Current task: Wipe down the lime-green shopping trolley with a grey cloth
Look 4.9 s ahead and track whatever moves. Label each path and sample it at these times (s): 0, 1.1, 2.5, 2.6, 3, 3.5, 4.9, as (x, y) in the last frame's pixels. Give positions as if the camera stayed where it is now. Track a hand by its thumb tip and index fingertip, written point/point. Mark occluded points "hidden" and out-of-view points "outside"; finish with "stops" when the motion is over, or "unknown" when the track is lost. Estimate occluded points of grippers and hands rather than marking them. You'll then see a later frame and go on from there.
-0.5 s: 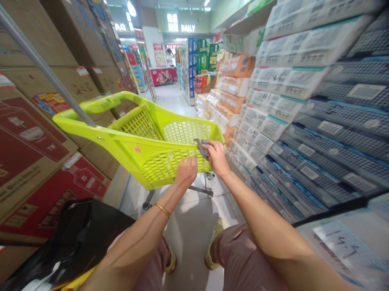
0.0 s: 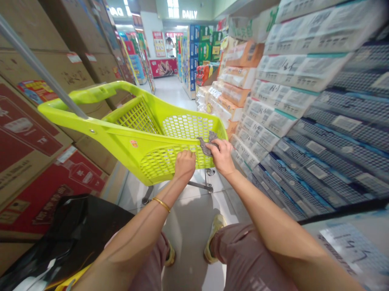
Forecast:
grey cloth: (207, 145) (205, 155) (204, 149) (204, 148) (200, 168) (201, 151) (190, 151)
left hand: (194, 156)/(193, 157) (194, 156)/(193, 159) (192, 156)/(192, 159) (192, 157)/(193, 160) (192, 157)/(193, 158) (192, 157)/(192, 160) (179, 158)/(182, 159)
right hand: (211, 150)/(204, 146) (208, 157)/(203, 155) (207, 152)/(202, 148) (207, 151)/(202, 149) (204, 171)/(201, 170) (205, 152)/(200, 149) (194, 154)/(189, 151)

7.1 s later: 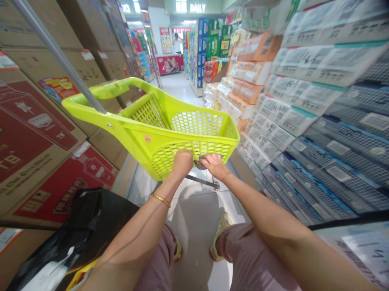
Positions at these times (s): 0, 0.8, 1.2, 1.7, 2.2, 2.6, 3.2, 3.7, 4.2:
grey cloth: (201, 163) (200, 166) (202, 145) (200, 165) (194, 144) (199, 161) (199, 141) (199, 161) (195, 160)
right hand: (203, 164)/(200, 162) (203, 169)/(199, 167) (207, 146)/(201, 143) (202, 168)/(199, 167) (199, 143)/(194, 141) (200, 165)/(197, 163) (204, 142)/(198, 140) (200, 166)/(197, 163) (202, 161)/(195, 159)

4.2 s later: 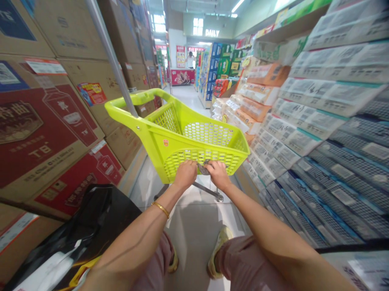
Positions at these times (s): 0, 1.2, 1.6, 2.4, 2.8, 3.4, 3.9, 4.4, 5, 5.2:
grey cloth: (204, 168) (198, 173) (202, 157) (199, 166) (200, 159) (200, 160) (201, 168) (202, 155) (199, 178) (197, 175)
right hand: (210, 170)/(203, 167) (199, 174)/(197, 173) (206, 157)/(201, 154) (200, 167)/(197, 165) (204, 161)/(200, 158) (203, 161)/(199, 158) (202, 175)/(199, 173) (206, 155)/(202, 152) (201, 181)/(200, 181) (198, 176)/(196, 175)

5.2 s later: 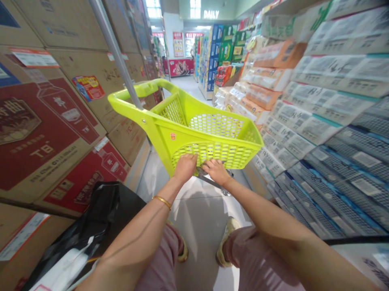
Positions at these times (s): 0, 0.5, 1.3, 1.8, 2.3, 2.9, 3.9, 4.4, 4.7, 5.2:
grey cloth: (203, 169) (199, 142) (193, 157) (193, 155) (194, 157) (195, 161) (195, 161) (187, 154) (186, 144) (187, 168)
left hand: (195, 161)/(197, 155) (183, 162)/(184, 161) (184, 161)/(184, 161) (184, 161)/(184, 162) (185, 160)/(185, 162) (185, 161)/(186, 163) (185, 162)/(186, 163) (178, 165)/(178, 167) (179, 166)/(181, 164) (179, 165)/(181, 164)
right hand: (205, 170)/(202, 169) (206, 143)/(199, 139) (196, 157)/(193, 155) (196, 159)/(191, 156) (197, 157)/(193, 154) (198, 165)/(194, 163) (196, 165)/(193, 164) (190, 155)/(186, 152) (191, 146)/(185, 142) (189, 172)/(188, 172)

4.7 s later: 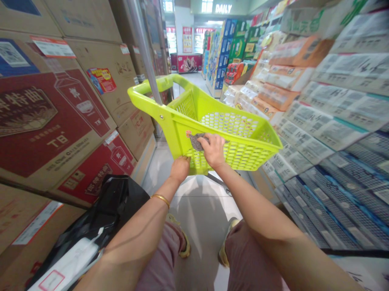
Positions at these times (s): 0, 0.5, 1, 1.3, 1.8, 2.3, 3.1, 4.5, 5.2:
grey cloth: (197, 141) (195, 166) (195, 142) (193, 156) (194, 164) (195, 157) (195, 146) (193, 146) (189, 138)
left hand: (187, 163)/(189, 162) (187, 162)/(189, 162) (188, 162)/(189, 162) (187, 162)/(188, 163) (187, 162)/(188, 162) (187, 162)/(188, 163) (187, 162)/(189, 162) (184, 152)/(186, 153) (179, 135)/(183, 138)
right hand: (202, 143)/(196, 139) (197, 170)/(196, 170) (200, 144)/(195, 139) (196, 161)/(190, 158) (196, 163)/(192, 161) (196, 163)/(192, 160) (199, 148)/(195, 144) (192, 153)/(189, 150) (189, 144)/(184, 142)

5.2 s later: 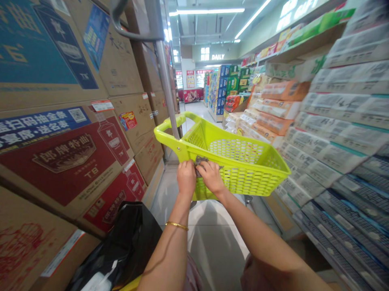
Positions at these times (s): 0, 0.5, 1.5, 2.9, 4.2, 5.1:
grey cloth: (200, 165) (197, 161) (216, 151) (214, 153) (218, 156) (210, 158)
left hand: (192, 164)/(194, 165) (188, 159)/(190, 156) (202, 145)/(199, 149) (202, 147)/(199, 151) (197, 145)/(193, 151) (209, 154)/(208, 159)
right hand: (200, 171)/(195, 168) (202, 164)/(196, 163) (225, 157)/(218, 155) (222, 159)/(218, 157) (228, 161)/(222, 158) (213, 162)/(211, 153)

